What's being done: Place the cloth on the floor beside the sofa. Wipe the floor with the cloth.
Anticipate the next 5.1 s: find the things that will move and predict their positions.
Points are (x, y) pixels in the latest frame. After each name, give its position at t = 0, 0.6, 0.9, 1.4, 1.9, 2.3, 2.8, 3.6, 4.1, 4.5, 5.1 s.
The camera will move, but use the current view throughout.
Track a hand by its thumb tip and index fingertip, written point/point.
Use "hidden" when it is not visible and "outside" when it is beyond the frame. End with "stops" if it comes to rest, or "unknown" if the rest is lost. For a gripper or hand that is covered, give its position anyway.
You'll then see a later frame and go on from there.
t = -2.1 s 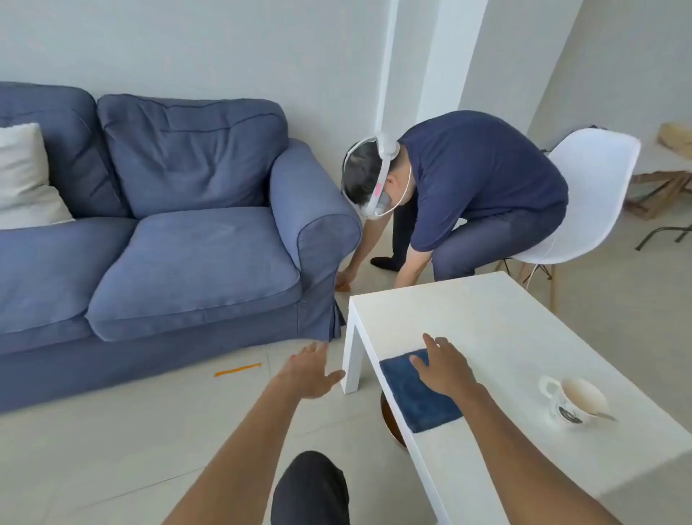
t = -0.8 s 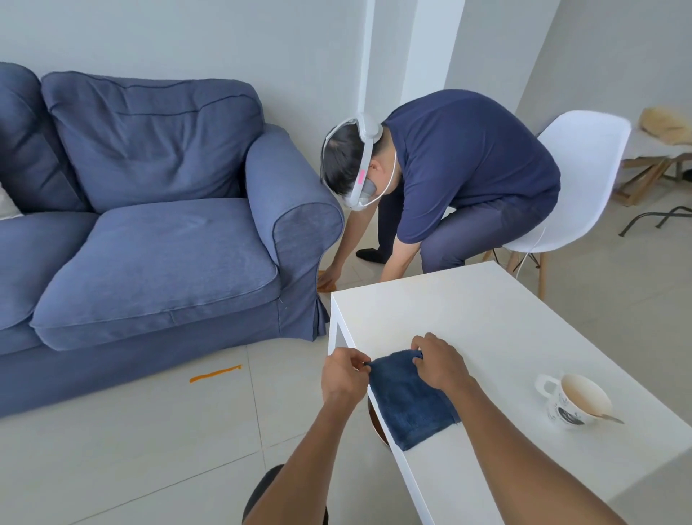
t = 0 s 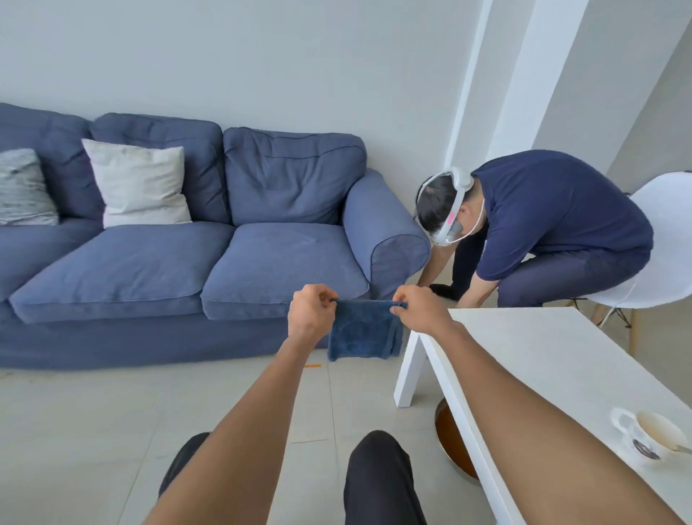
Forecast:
blue cloth: (365, 329) (286, 367) (283, 374) (287, 375) (288, 374) (287, 374) (290, 375) (309, 374) (312, 375) (308, 375) (316, 377)
left hand: (328, 304)/(336, 301) (252, 355)/(260, 352) (255, 369)/(264, 366) (268, 368)/(274, 366) (271, 363)/(274, 361) (267, 371)/(267, 364) (260, 390)/(258, 376) stops
right hand: (392, 308)/(397, 307) (313, 347)/(315, 346) (308, 366)/(308, 365) (305, 369)/(306, 369) (302, 361)/(303, 360) (300, 368)/(301, 360) (276, 381)/(281, 368) (299, 382)/(303, 367) (300, 376)/(313, 363) (298, 385)/(306, 369) (307, 378)/(314, 366)

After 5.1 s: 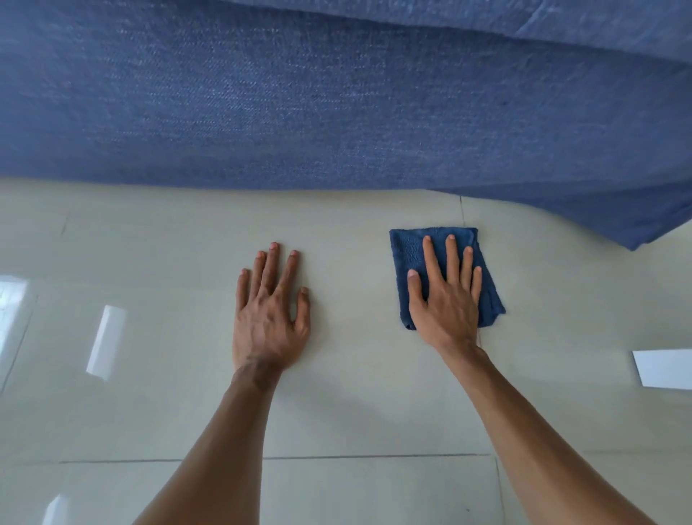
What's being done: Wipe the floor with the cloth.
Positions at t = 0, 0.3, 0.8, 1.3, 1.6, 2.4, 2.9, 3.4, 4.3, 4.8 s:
blue cloth: (443, 277) (429, 272) (421, 281) (436, 304) (393, 277) (406, 254) (365, 243) (418, 255) (417, 267) (389, 268)
left hand: (300, 291)/(291, 253) (303, 291)/(289, 250) (308, 291)/(284, 250) (305, 291)/(284, 251) (304, 289)/(284, 249) (286, 297)/(263, 257) stops
right hand: (416, 273)/(432, 242) (395, 265)/(415, 235) (387, 288)/(403, 249) (403, 314)/(413, 275) (361, 285)/(375, 247) (379, 254)/(407, 228) (333, 257)/(340, 222) (379, 258)/(398, 229) (392, 284)/(401, 248) (370, 289)/(372, 252)

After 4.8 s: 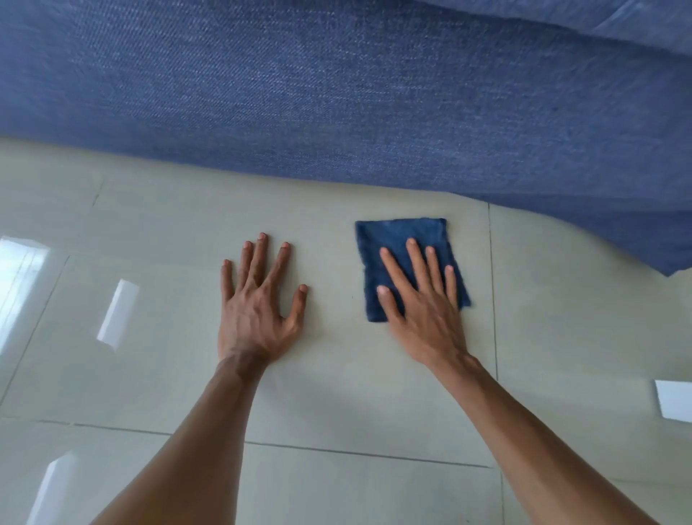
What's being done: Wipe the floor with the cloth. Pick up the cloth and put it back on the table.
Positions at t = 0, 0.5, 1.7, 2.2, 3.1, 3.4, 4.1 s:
blue cloth: (410, 268) (381, 258) (408, 265) (395, 264) (391, 309) (388, 308) (539, 286)
left hand: (300, 287)/(283, 244) (299, 286)/(268, 240) (298, 286)/(272, 242) (300, 286)/(273, 242) (297, 283)/(276, 243) (356, 265)/(348, 244) (446, 287)/(443, 294)
right hand: (389, 287)/(394, 251) (349, 277)/(359, 240) (380, 286)/(393, 250) (359, 286)/(363, 248) (355, 331)/(358, 292) (420, 274)/(420, 249) (647, 280)/(602, 250)

